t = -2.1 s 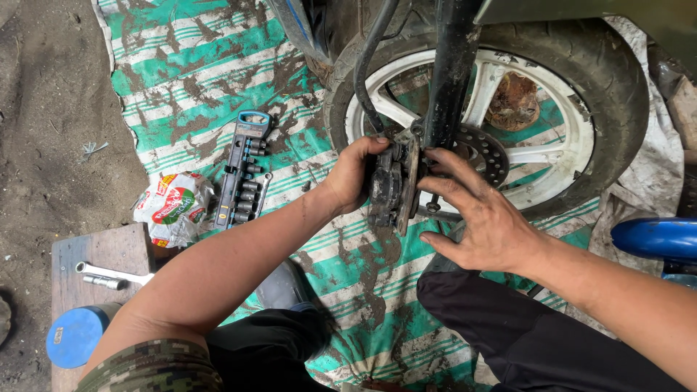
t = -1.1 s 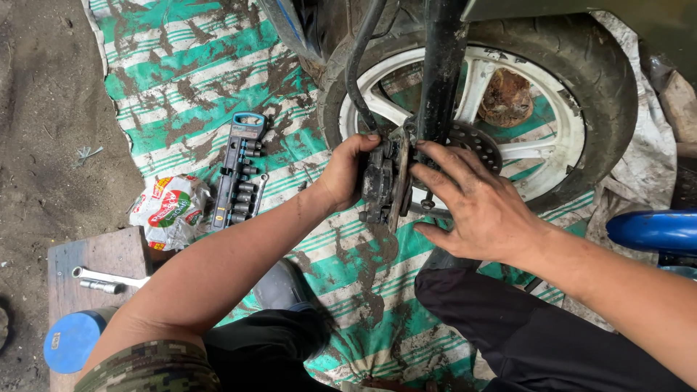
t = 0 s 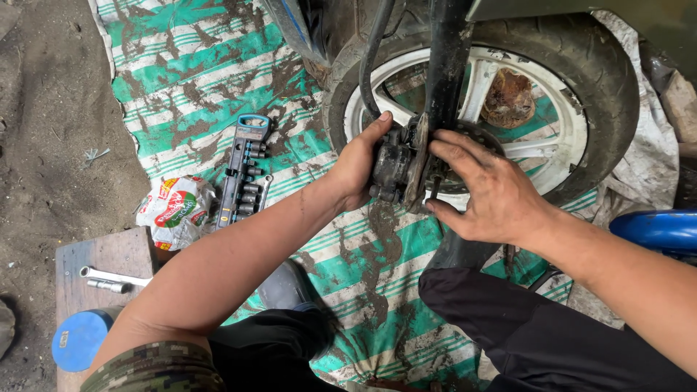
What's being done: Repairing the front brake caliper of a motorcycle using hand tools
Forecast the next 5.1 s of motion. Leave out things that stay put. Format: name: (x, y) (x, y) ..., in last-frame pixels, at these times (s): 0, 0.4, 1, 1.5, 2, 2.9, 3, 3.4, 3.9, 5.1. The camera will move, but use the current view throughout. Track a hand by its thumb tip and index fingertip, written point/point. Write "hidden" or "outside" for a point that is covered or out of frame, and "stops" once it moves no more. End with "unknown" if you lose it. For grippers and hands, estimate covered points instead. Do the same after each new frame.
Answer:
black brake caliper with bracket: (400, 163) (399, 162) (399, 165) (399, 166) (406, 165) (406, 165) (406, 165) (406, 167) (396, 178) (399, 189)
left hand: (385, 115)/(412, 142) (384, 115)/(412, 141) (386, 114)/(412, 143) (386, 116)/(412, 146) (388, 116)/(415, 144) (390, 117)/(415, 147) (390, 117)/(416, 147) (390, 117)/(416, 147) (381, 129)/(404, 150) (374, 160)/(395, 151)
right hand: (437, 204)/(437, 142) (437, 203)/(435, 144) (439, 208)/(433, 148) (441, 210)/(434, 151) (412, 217)/(442, 140) (417, 213)/(442, 145) (417, 213)/(442, 146) (419, 208)/(439, 147) (426, 212)/(438, 152) (425, 203)/(433, 160)

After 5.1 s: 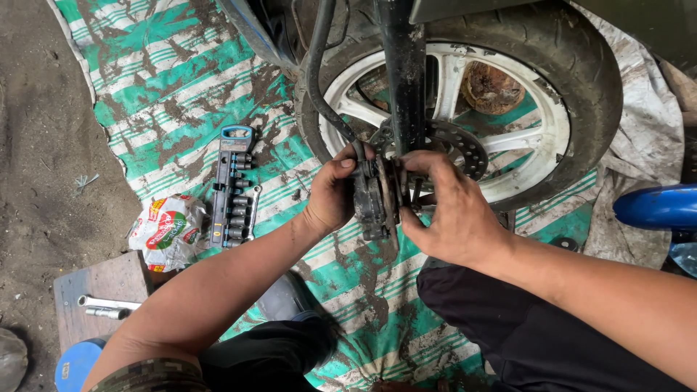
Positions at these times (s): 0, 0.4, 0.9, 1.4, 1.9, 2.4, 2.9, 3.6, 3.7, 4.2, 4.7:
black brake caliper with bracket: (377, 196) (375, 190) (370, 180) (433, 162) (424, 164) (433, 166) (439, 180) (415, 179) (413, 174) (423, 175) (433, 176)
left hand: (350, 168)/(372, 155) (346, 172)/(355, 157) (313, 129)/(336, 166) (373, 144)/(389, 144) (373, 136)/(387, 139) (352, 183)/(364, 186) (352, 198)/(363, 203) (354, 201)/(364, 205) (356, 201)/(366, 204) (366, 206)/(376, 211) (363, 206)/(373, 211)
right hand: (404, 209)/(407, 165) (415, 224)/(415, 208) (429, 242)/(423, 228) (479, 372)/(471, 341) (483, 335)/(486, 318) (493, 326)/(501, 318) (529, 340)/(560, 343) (520, 218)/(505, 197) (516, 198)/(498, 185) (490, 189)/(486, 184) (493, 188)/(493, 192)

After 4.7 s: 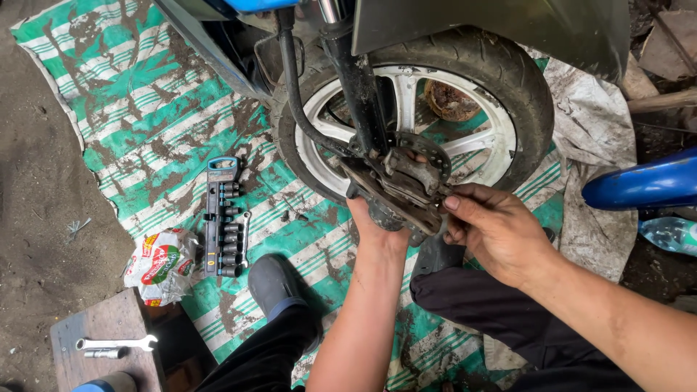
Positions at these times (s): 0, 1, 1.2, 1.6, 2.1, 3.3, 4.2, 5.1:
black brake caliper with bracket: (401, 191) (409, 220) (404, 215) (403, 214) (405, 215) (399, 223) (390, 222) (388, 222)
left hand: (344, 226)/(354, 229) (329, 218)/(339, 222) (323, 219)/(333, 223) (323, 219)/(332, 223) (325, 218)/(334, 222) (328, 211)/(336, 216) (341, 203)/(349, 208) (362, 182)/(373, 186)
right hand: (448, 197)/(449, 201) (461, 245)/(403, 185) (454, 238)/(399, 179) (450, 236)/(399, 178) (454, 238)/(400, 171) (432, 242)/(401, 202) (419, 231)/(398, 198) (421, 230)/(401, 194)

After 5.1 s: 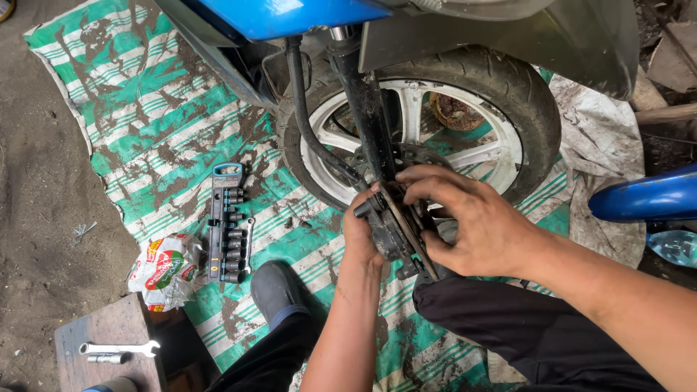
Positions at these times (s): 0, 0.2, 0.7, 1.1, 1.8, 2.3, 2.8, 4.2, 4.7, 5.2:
black brake caliper with bracket: (397, 229) (395, 224) (392, 222) (388, 225) (384, 226) (382, 231) (383, 233) (379, 233) (380, 235) (373, 228)
left hand: (371, 188)/(382, 192) (364, 188)/(377, 186) (357, 188)/(381, 185) (356, 192)/(375, 188) (356, 197)/(375, 197) (357, 196)/(361, 198) (361, 193)/(361, 195) (358, 193)/(356, 196) (357, 195)/(357, 198) (353, 194)/(357, 203)
right hand: (432, 237)/(413, 201) (432, 237)/(426, 200) (446, 295)/(417, 242) (435, 240)/(436, 222) (419, 236)/(415, 201) (405, 235)/(385, 190) (397, 218)/(385, 202) (408, 233)/(382, 200) (410, 240)/(379, 197) (404, 242)/(386, 212)

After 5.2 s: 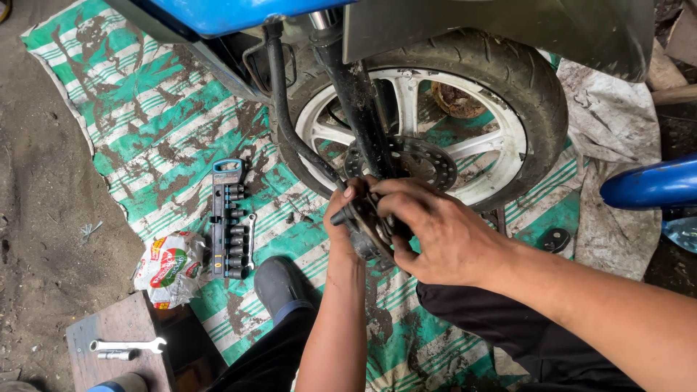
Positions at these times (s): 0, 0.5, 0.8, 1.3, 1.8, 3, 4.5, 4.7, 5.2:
black brake caliper with bracket: (371, 223) (383, 216) (383, 222) (385, 226) (385, 225) (380, 217) (371, 209) (372, 209) (378, 217)
left hand: (351, 188)/(356, 197) (345, 192)/(363, 195) (348, 197)/(372, 193) (354, 199)/(381, 195) (353, 199)/(374, 201) (351, 193)/(370, 179) (346, 196)/(358, 193) (347, 194)/(359, 191) (349, 194)/(367, 184)
right hand: (403, 237)/(383, 207) (441, 303)/(450, 297) (445, 353)/(460, 331) (443, 343)/(458, 321) (438, 349)/(445, 323) (432, 314)/(447, 292) (442, 305)/(470, 295) (437, 241)/(440, 225) (468, 257)/(464, 263)

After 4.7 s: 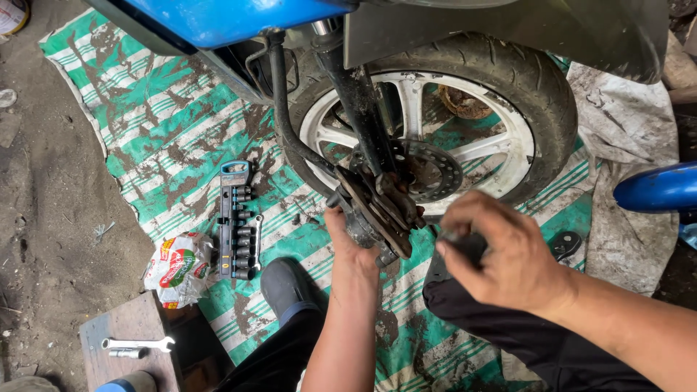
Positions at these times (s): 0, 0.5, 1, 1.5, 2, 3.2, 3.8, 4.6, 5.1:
black brake caliper with bracket: (378, 213) (383, 223) (385, 226) (386, 233) (383, 234) (378, 229) (332, 209) (326, 179) (322, 179)
left hand: (353, 199)/(365, 195) (355, 199)/(373, 188) (360, 203)/(374, 189) (354, 207)/(376, 197) (354, 209)/(373, 199) (351, 218)/(377, 186) (309, 202)/(324, 176) (306, 172)/(315, 157) (302, 169)/(311, 165)
right hand: (443, 248)/(446, 233) (473, 267)/(469, 273) (466, 303)/(465, 303) (461, 314)/(464, 307) (450, 325)/(460, 318) (427, 251)/(416, 246) (441, 264)/(442, 256) (439, 287)/(438, 274) (438, 275)/(438, 264)

